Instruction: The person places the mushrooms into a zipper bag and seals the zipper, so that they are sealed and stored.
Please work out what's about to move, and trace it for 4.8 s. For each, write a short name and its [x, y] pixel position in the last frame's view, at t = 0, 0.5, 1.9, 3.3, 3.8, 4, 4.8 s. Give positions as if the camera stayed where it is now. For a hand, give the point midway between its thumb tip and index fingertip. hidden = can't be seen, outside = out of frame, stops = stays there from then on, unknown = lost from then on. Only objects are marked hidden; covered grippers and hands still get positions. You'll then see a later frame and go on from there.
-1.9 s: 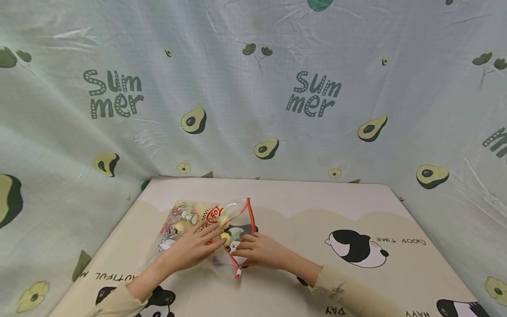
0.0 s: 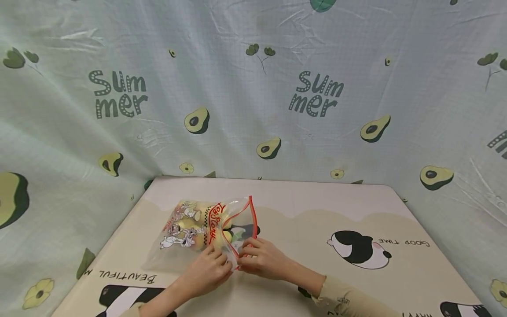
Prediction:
right hand: [235, 267] [232, 268] [231, 263] [231, 266] [230, 267] [229, 266] [233, 251]

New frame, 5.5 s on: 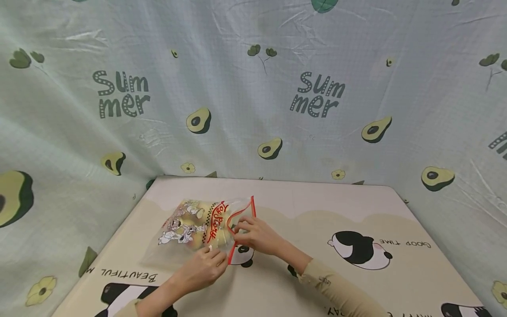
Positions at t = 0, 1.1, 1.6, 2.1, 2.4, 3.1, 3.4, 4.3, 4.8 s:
right hand: [231, 242] [237, 230] [237, 225] [238, 221] [239, 220] [240, 214] [240, 213] [243, 208] [243, 207]

